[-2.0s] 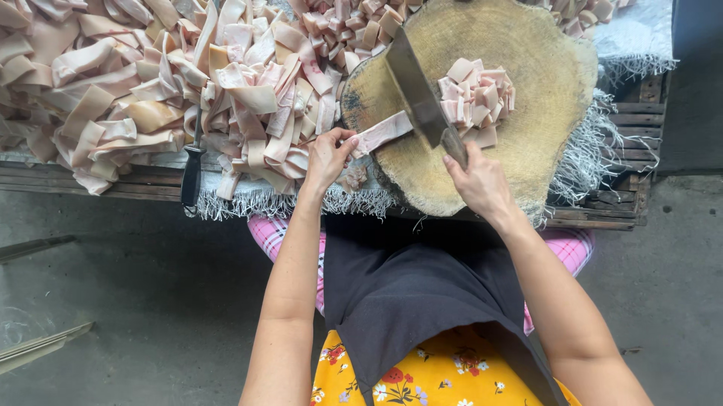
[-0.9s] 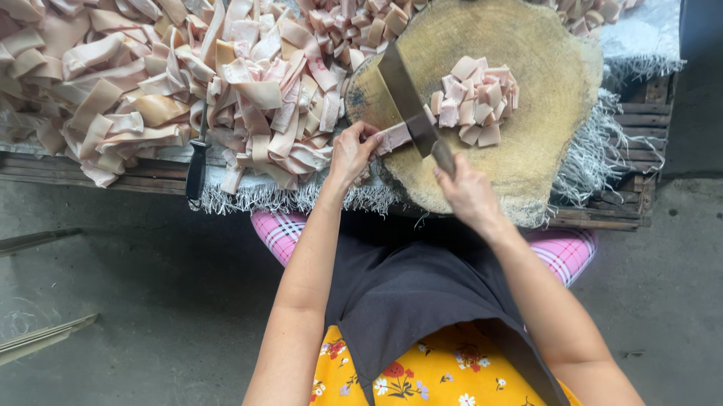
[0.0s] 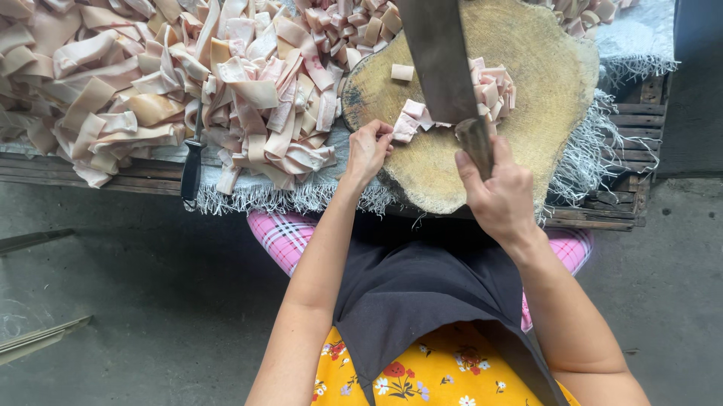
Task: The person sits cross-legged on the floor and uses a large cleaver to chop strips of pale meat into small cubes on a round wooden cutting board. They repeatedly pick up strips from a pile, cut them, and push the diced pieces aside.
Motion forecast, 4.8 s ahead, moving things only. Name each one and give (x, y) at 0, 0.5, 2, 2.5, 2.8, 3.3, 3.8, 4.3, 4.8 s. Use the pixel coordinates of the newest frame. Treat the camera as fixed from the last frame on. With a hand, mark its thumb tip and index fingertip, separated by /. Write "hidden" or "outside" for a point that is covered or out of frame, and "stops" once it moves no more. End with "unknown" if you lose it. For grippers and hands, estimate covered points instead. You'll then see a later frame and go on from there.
large cleaver with wooden handle: (448, 77) (395, 112) (397, 135) (468, 112) (475, 106) (461, 105) (423, 108) (420, 88) (449, 77)
pale pink meat strip: (404, 127) (385, 132) hidden hidden hidden hidden hidden hidden hidden
pale whitish meat strip: (327, 111) (327, 111) (327, 111) (324, 108) (332, 116) (399, 134) (400, 134) (400, 134) (393, 138)
left hand: (389, 134)/(390, 131) (364, 132)/(369, 127) (318, 127)/(306, 115) (322, 113)/(317, 112) (331, 119)/(335, 114) (372, 145)/(364, 139) (371, 146)/(364, 144) (376, 144)/(369, 142) (380, 142)/(374, 138)
right hand: (460, 156)/(476, 147) (421, 168)/(439, 161) (429, 190)/(445, 183) (478, 173)/(496, 174) (483, 171)/(498, 173) (473, 167)/(486, 161) (444, 165)/(462, 157) (443, 161)/(460, 152) (447, 159)/(463, 151)

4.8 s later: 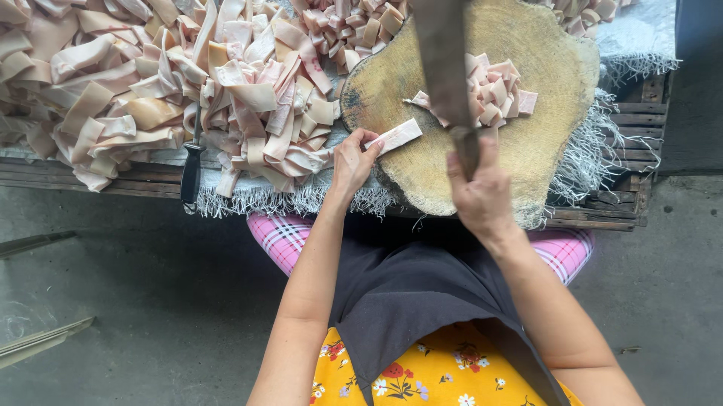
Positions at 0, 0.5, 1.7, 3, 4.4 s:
large cleaver with wooden handle: (450, 77) (465, 71) (437, 87) (464, 99) (413, 103)
long pink meat strip: (314, 65) (314, 65) (314, 65) (400, 86) (394, 131)
left hand: (381, 142)/(375, 138) (384, 138)/(380, 131) (354, 133)/(352, 121) (382, 121)/(391, 106) (369, 141)/(365, 136)
right hand: (447, 159)/(464, 151) (460, 154)/(473, 146) (451, 167)/(461, 163) (475, 166)/(493, 159) (436, 162)/(454, 153)

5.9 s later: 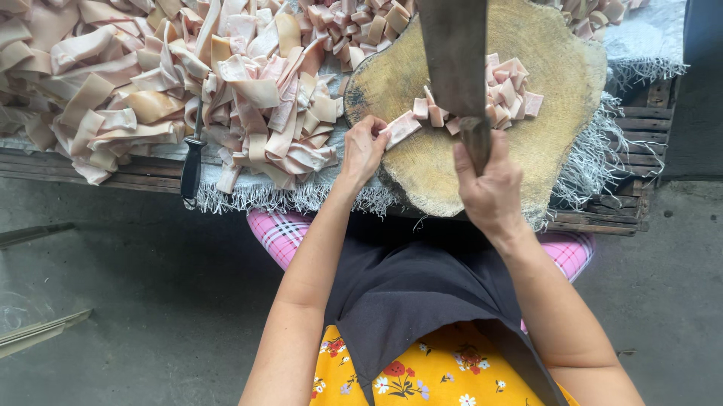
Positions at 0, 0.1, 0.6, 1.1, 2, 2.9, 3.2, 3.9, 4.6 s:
large cleaver with wooden handle: (460, 70) (414, 86) (448, 79) (427, 92) (463, 117) (480, 75) (428, 105) (428, 97) (449, 82)
narrow pink meat strip: (284, 107) (284, 107) (284, 107) (284, 107) (291, 99) (402, 132) (396, 139) (386, 141) (396, 139)
left hand: (387, 133)/(382, 128) (388, 132)/(383, 128) (375, 123)/(377, 116) (372, 140)/(364, 120) (297, 105)/(279, 98) (367, 144)/(364, 140) (366, 147)/(361, 141) (368, 147)/(362, 142) (383, 141)/(380, 138)
right hand: (453, 151)/(466, 146) (437, 161)/(452, 155) (449, 161)/(464, 151) (444, 163)/(452, 163) (477, 179)/(496, 180) (480, 155)/(494, 147) (448, 163)/(465, 157) (451, 162)/(465, 154) (461, 159)/(476, 154)

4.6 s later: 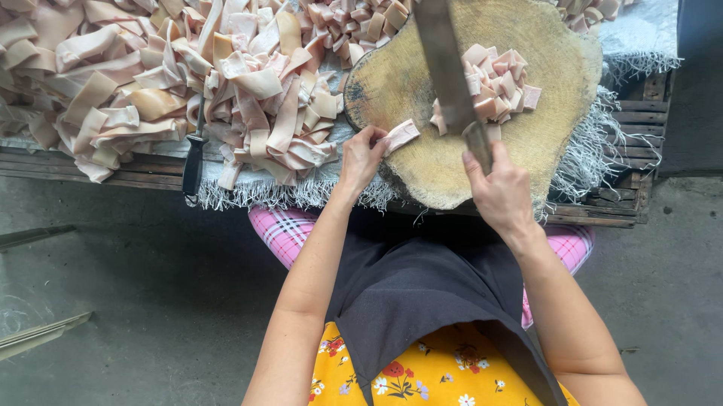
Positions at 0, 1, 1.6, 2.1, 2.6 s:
large cleaver with wooden handle: (452, 79) (410, 115) (403, 129) (464, 116) (463, 113)
wide pale meat strip: (252, 112) (252, 112) (258, 111) (273, 104) (406, 129)
left hand: (387, 139)/(383, 136) (393, 135)/(390, 126) (281, 132)/(266, 121) (272, 114)/(275, 112) (387, 131)/(387, 122)
right hand: (464, 156)/(480, 151) (438, 171)/(454, 167) (437, 190)/(450, 182) (482, 175)/(499, 176) (479, 174)/(495, 173)

